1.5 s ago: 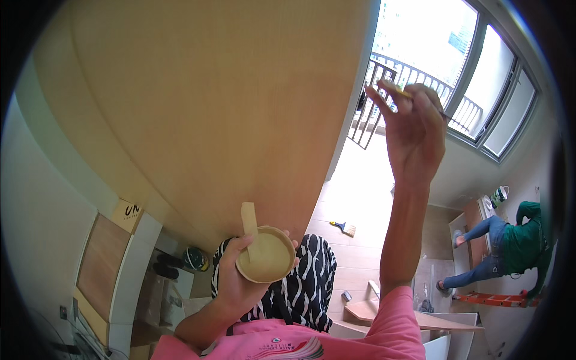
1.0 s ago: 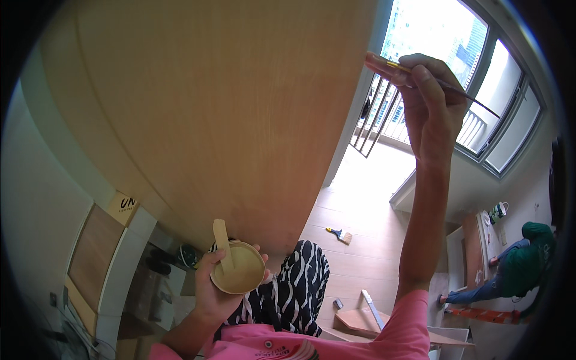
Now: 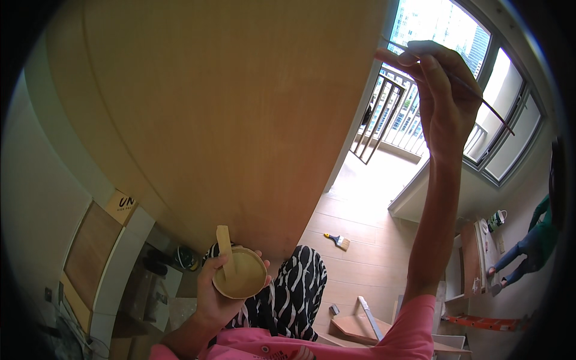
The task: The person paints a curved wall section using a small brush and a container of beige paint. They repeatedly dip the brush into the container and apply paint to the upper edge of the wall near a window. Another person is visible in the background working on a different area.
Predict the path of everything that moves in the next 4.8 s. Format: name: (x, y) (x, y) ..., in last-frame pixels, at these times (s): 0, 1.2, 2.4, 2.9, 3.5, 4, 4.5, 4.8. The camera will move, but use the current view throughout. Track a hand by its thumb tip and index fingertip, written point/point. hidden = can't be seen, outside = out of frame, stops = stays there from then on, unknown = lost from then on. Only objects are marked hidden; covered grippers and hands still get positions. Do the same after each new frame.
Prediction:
thin purple-handled paintbrush: (455, 77) (454, 77) (454, 91) (455, 93) (453, 86) (456, 82) (456, 93) (452, 101)
right hand: (424, 63)/(413, 46) (421, 62)/(409, 48) (410, 72)/(401, 61) (409, 71)/(400, 60) (418, 68)/(406, 52) (424, 63)/(409, 43) (410, 73)/(400, 63) (406, 84)/(395, 76)

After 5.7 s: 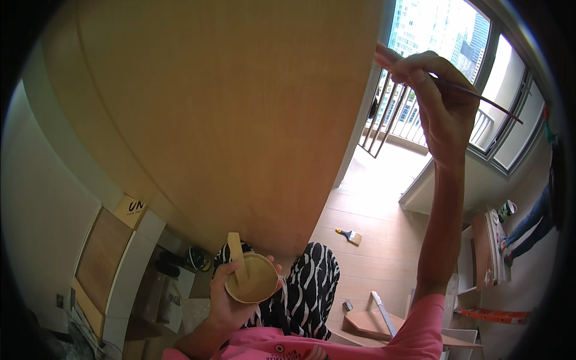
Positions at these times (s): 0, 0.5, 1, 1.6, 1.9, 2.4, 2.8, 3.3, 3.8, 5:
thin purple-handled paintbrush: (457, 86) (456, 83) (454, 83) (453, 94) (449, 92) (450, 93) (451, 94) (450, 95) (449, 97) (420, 131)
right hand: (412, 71)/(399, 65) (418, 67)/(405, 58) (416, 67)/(401, 59) (413, 78)/(399, 71) (415, 77)/(401, 68) (418, 74)/(404, 60) (419, 74)/(403, 59) (420, 76)/(403, 62) (416, 76)/(400, 63) (410, 130)/(394, 113)

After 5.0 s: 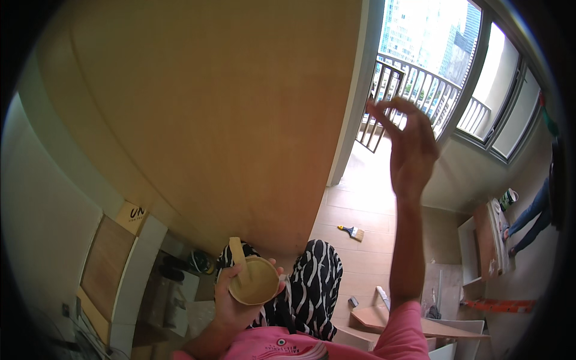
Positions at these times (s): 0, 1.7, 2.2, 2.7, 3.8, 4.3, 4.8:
paper cup of beige paint with stir stick: (253, 281) (299, 215) (309, 223) (300, 236) (272, 254) (282, 242) (282, 240)
thin purple-handled paintbrush: (414, 121) (349, 112) hidden hidden (344, 127) (350, 148) (348, 169)
light wood wardrobe door: (225, 128) (269, 102) (267, 137) (266, 165) (232, 155) (257, 218) (257, 218)
left hand: (239, 266)/(259, 258) (297, 197)/(312, 203) (299, 203)/(314, 208) (294, 221)/(308, 224) (267, 243)/(285, 245) (277, 231)/(294, 232) (276, 228)/(293, 230)
right hand: (404, 121)/(387, 105) (312, 101)/(321, 73) unknown

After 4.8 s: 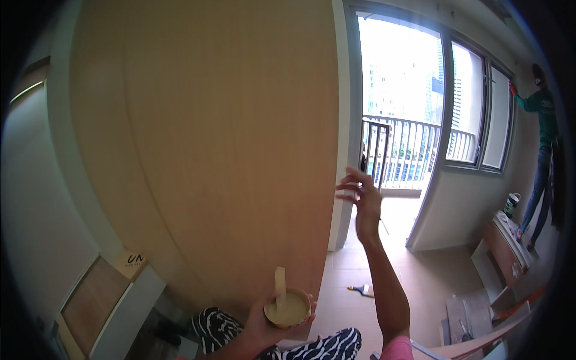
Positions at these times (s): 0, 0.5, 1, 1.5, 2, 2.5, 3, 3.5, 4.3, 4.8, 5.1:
paper cup of beige paint with stir stick: (287, 309) (292, 313) (295, 323) (294, 321) (296, 321) (298, 318) (298, 318) (293, 313) (307, 309) (280, 334) (271, 350)
thin purple-handled paintbrush: (369, 200) (377, 270) (335, 316) (336, 311) (340, 312) (343, 310) (355, 275) (409, 73) (397, 67) hidden hidden
left hand: (278, 293)/(302, 296) (276, 294)/(305, 297) (280, 304)/(299, 305) (281, 303)/(301, 303) (284, 301)/(302, 302) (287, 299)/(304, 301) (284, 300)/(309, 300) (284, 295)/(310, 298) (300, 291)/(323, 292) (268, 318)/(292, 318) (257, 335)/(279, 333)
right hand: (370, 182)/(347, 172) (352, 272)/(348, 268) (316, 326)/(315, 319) (314, 320)/(315, 315) (318, 320)/(318, 316) (321, 319)/(321, 314) (349, 275)/(342, 280) (385, 62)/(375, 54) (372, 61)/(361, 56) unknown

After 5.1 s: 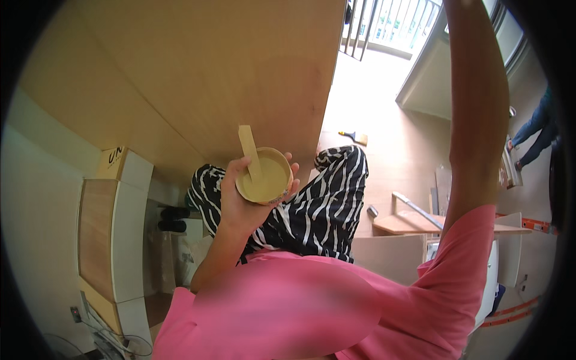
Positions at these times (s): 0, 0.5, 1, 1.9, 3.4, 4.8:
paper cup of beige paint with stir stick: (264, 176) (275, 169) (286, 142) (287, 143) stops
left hand: (245, 158)/(271, 152) (257, 151)/(290, 144) (270, 122)/(297, 119) (273, 124)/(300, 121) stops

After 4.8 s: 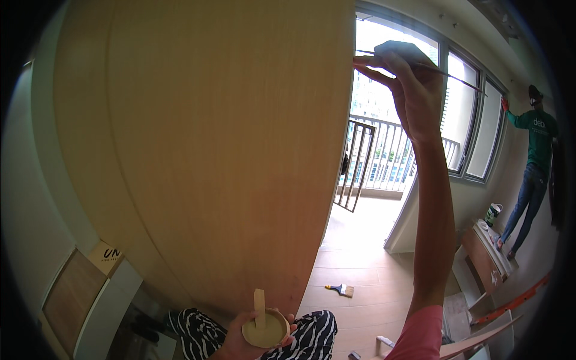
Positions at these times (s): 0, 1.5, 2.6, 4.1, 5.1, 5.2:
thin purple-handled paintbrush: (425, 67) (422, 71) (423, 70) (441, 220) (360, 318) (367, 324)
left hand: (254, 313)/(276, 314) (256, 313)/(277, 314) (255, 313)/(277, 314) (255, 318)/(279, 320) (259, 331)/(285, 335) (261, 332)/(286, 336)
right hand: (389, 56)/(377, 49) (385, 60)/(372, 56) (386, 57)/(373, 52) (420, 188)/(419, 177) (349, 309)/(349, 306) (350, 311)/(352, 308)

